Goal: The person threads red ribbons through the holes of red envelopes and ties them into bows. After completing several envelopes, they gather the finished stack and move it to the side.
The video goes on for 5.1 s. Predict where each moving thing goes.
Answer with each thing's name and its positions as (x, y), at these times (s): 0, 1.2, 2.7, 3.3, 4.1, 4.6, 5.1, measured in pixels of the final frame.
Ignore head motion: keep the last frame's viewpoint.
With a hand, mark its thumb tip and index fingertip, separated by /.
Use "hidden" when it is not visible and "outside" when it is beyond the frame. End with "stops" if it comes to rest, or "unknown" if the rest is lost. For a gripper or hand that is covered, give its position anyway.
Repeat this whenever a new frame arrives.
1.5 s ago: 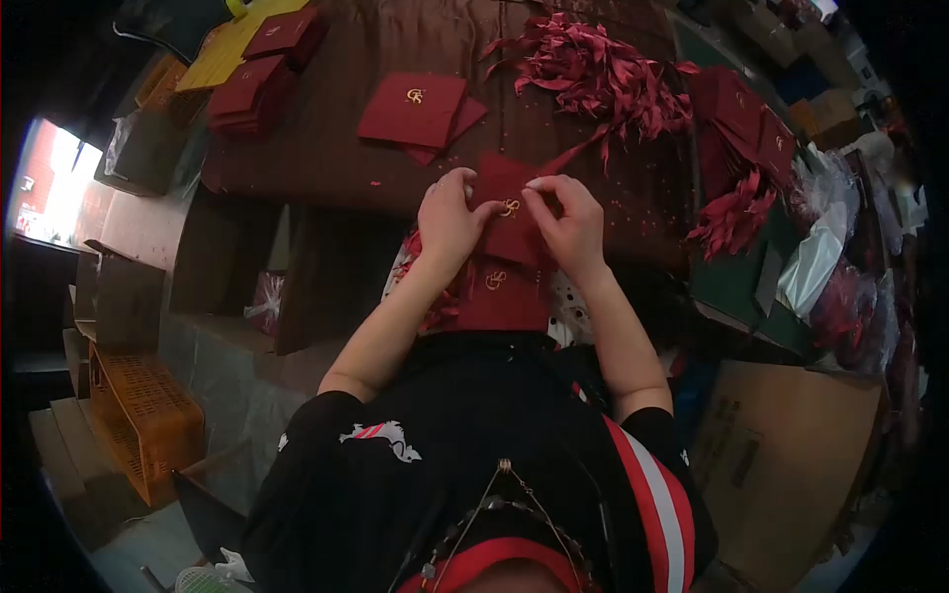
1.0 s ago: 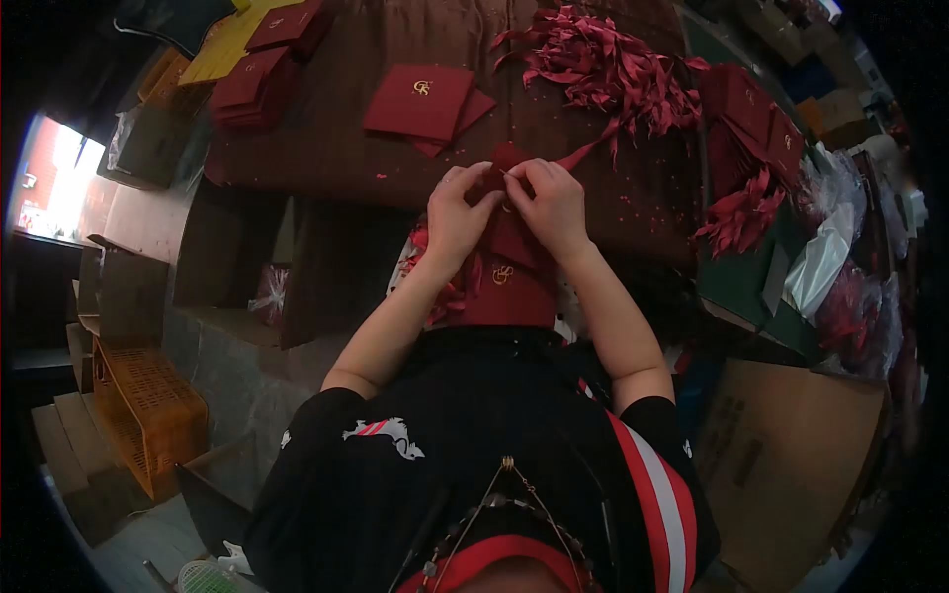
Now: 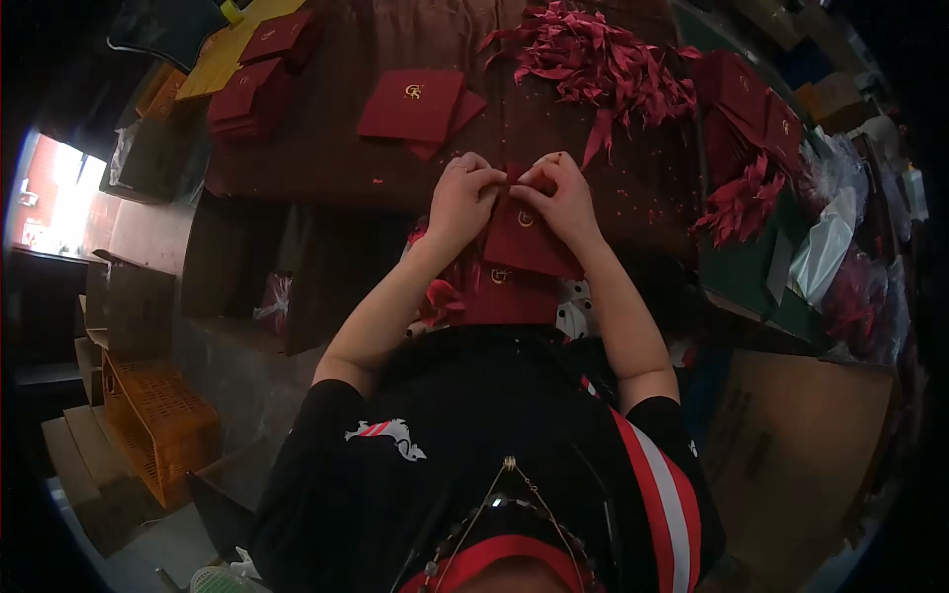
red envelope with gold logo: (531, 225) (558, 217) (557, 183) (562, 184) (559, 185) (566, 183) (568, 183)
red satin ribbon: (593, 148) (548, 169) (504, 155) (512, 157) (509, 165) (511, 157) (512, 154)
left hand: (491, 184)/(500, 174) (527, 233)/(522, 195) (509, 215)/(495, 188) (505, 216)/(505, 190) (505, 217)/(504, 194) (501, 200)/(508, 184) (507, 194)/(519, 185)
right hand: (514, 193)/(529, 183) (572, 119)/(590, 121) (520, 194)/(525, 188) (519, 205)/(522, 199) (520, 201)/(515, 184) (532, 187)/(537, 170) (538, 181)/(541, 167)

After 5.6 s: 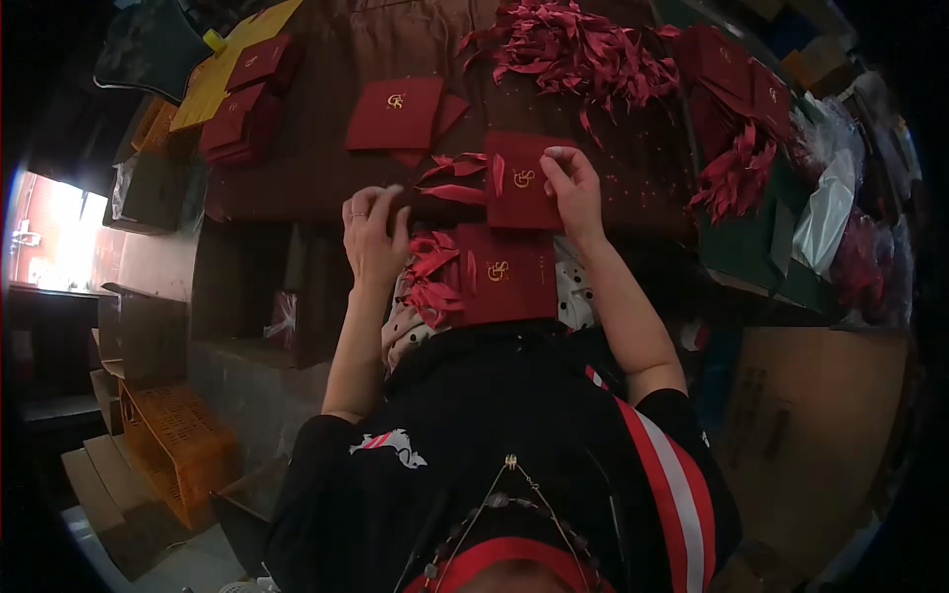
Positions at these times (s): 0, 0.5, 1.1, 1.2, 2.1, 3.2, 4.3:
red envelope with gold logo: (529, 181) (503, 274) stops
red envelope with gold logo: (394, 113) (394, 113) (398, 118) (420, 138) (493, 167) (513, 198) (517, 201)
red satin ribbon: (495, 173) (444, 259) (499, 266) stops
left hand: (407, 214)/(403, 198) (501, 338)/(505, 272) (431, 159)/(400, 127) (457, 177)/(427, 137) (481, 154)/(461, 133) (502, 184)/(496, 158) (506, 190)/(497, 164)
right hand: (544, 157)/(545, 154) (547, 167)/(549, 160) (600, 152)/(595, 145) (589, 156)/(589, 148) (513, 156)/(519, 150) (517, 177)/(525, 169) (513, 181)/(522, 174)

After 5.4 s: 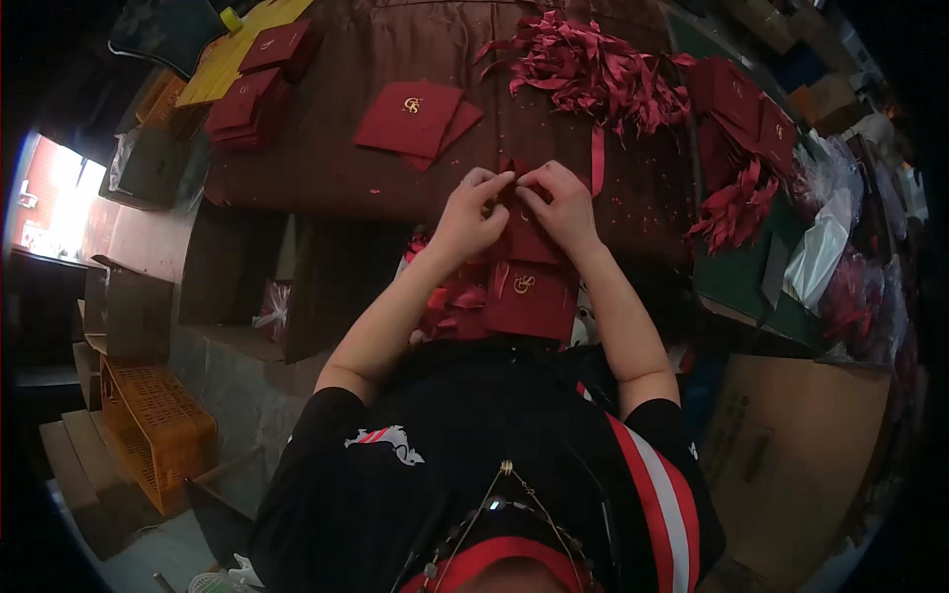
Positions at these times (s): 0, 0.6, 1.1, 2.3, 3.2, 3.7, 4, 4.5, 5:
red envelope with gold logo: (522, 218) (516, 192) (535, 209) (553, 203) (553, 183) stops
red satin ribbon: (598, 160) (527, 157) (543, 133) (543, 162) (512, 153) (511, 156) (515, 158) (521, 158) (517, 171)
left hand: (502, 207)/(511, 177) (467, 160)/(469, 156) (493, 179)/(494, 175) (521, 225)/(517, 199) (515, 212)/(498, 187) (510, 212)/(503, 188) (509, 212)/(509, 190) (498, 191)/(498, 183) (466, 202)/(476, 163)
right hand: (521, 191)/(528, 183) (542, 181)/(553, 159) (524, 215)/(533, 185) (573, 124)/(584, 125) (531, 199)/(535, 192) (524, 199)/(527, 193) (519, 194)/(521, 190) (517, 203)/(526, 186) (532, 184)/(544, 175)

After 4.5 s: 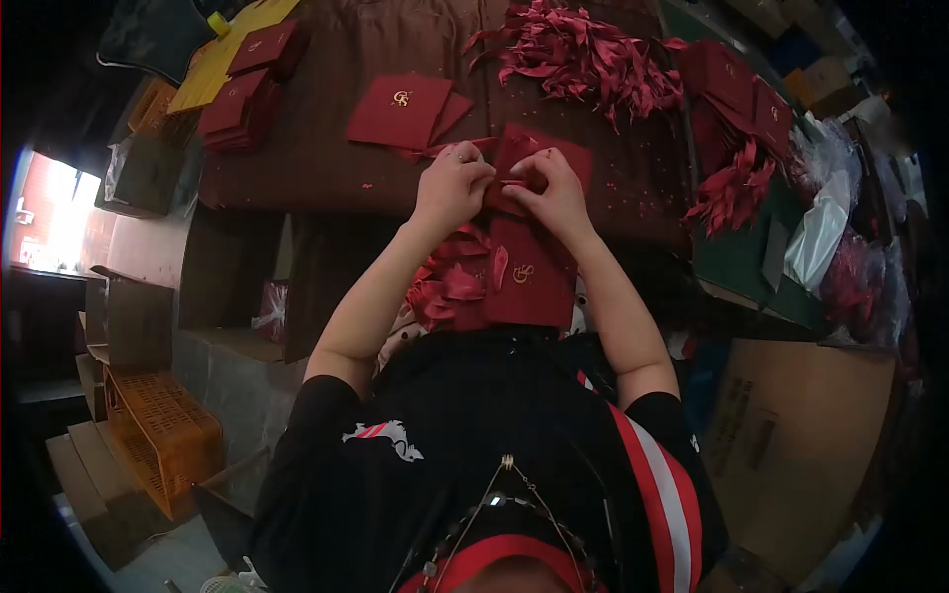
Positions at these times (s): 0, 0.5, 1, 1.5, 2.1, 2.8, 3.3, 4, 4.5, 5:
red envelope with gold logo: (540, 176) (545, 176) (537, 186) (542, 144) (529, 199) (513, 203) (517, 203) (524, 212) stops
red satin ribbon: (512, 145) (508, 159) (499, 171) (474, 208) hidden hidden hidden hidden hidden hidden
red satin ribbon: hidden hidden (612, 107) (615, 102) (568, 140) (580, 154) (580, 153) (586, 161) stops
left hand: (490, 179)/(490, 171) (457, 192)/(466, 151) (478, 209)/(499, 197) (470, 127)/(475, 101) (513, 191)/(482, 161) (507, 197)/(475, 167) (504, 194)/(488, 167) stops
right hand: (510, 191)/(518, 174) (524, 170)/(536, 162) (627, 129)/(610, 117) (612, 131)/(605, 127) (584, 172)/(584, 162) (504, 167)/(512, 163) (507, 176)/(514, 171) (506, 176)/(510, 173) (508, 180)/(510, 174) (507, 186)/(501, 168)

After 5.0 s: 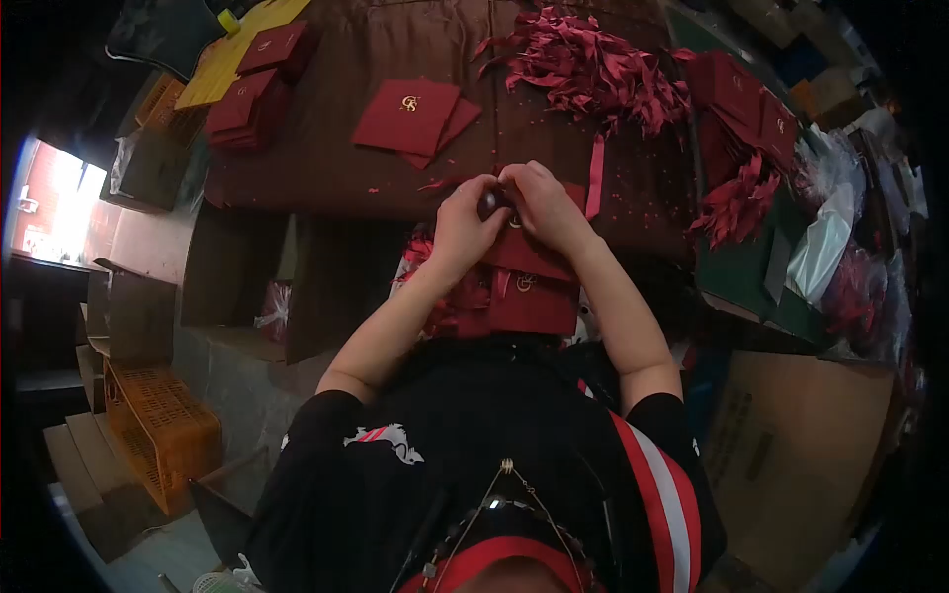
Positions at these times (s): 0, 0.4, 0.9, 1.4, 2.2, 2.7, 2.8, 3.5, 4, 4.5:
red envelope with gold logo: (534, 227) (536, 222) (536, 217) (548, 209) (552, 207) (553, 194) stops
red satin ribbon: (595, 178) (597, 178) (600, 175) (529, 179) (557, 178) (528, 164) stops
left hand: (505, 210)/(494, 178) (498, 210)/(500, 184) (486, 175)/(485, 172) (524, 225)/(529, 191) (525, 227)/(522, 196) (522, 208)/(492, 176) (519, 214)/(493, 180) (507, 215)/(498, 201) (506, 215)/(503, 199) (507, 219)/(509, 202)
right hand: (512, 196)/(507, 178) (513, 190)/(514, 172) (522, 203)/(532, 165) (552, 185)/(561, 161) (636, 197)/(637, 190) (552, 185)/(544, 177) (537, 194)/(538, 182) (534, 206)/(538, 199) (518, 217)/(524, 209) (518, 218)/(523, 208)

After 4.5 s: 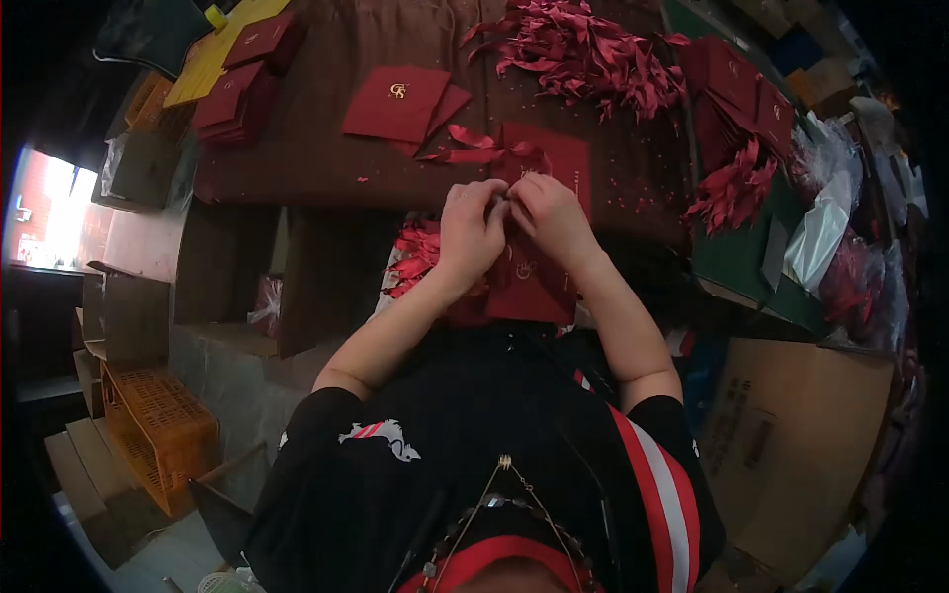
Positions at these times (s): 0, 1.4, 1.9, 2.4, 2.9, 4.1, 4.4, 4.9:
red envelope with gold logo: (544, 178) (546, 181) (507, 277) (488, 278) stops
red envelope with gold logo: (396, 102) (396, 102) (396, 102) (393, 103) (501, 158) (507, 128) (509, 138) (510, 154)
red satin ribbon: (519, 151) (513, 164) (457, 252) (461, 269) stops
red satin ribbon: hidden hidden hidden (608, 100) (571, 134) (577, 158) (557, 177) (549, 171)
left hand: (500, 205)/(502, 187) (495, 223)/(500, 172) (490, 334)/(505, 303) (440, 139)/(401, 106) (534, 201)/(531, 174) (478, 104)/(462, 99) (478, 127)/(459, 117) (477, 156)/(461, 146)
right hand: (512, 203)/(516, 193) (538, 170)/(544, 159) (604, 142)/(607, 136) (609, 120)/(603, 114) (551, 159)/(556, 154) (590, 139)/(587, 125) (530, 212)/(531, 201) (482, 231)/(478, 217)

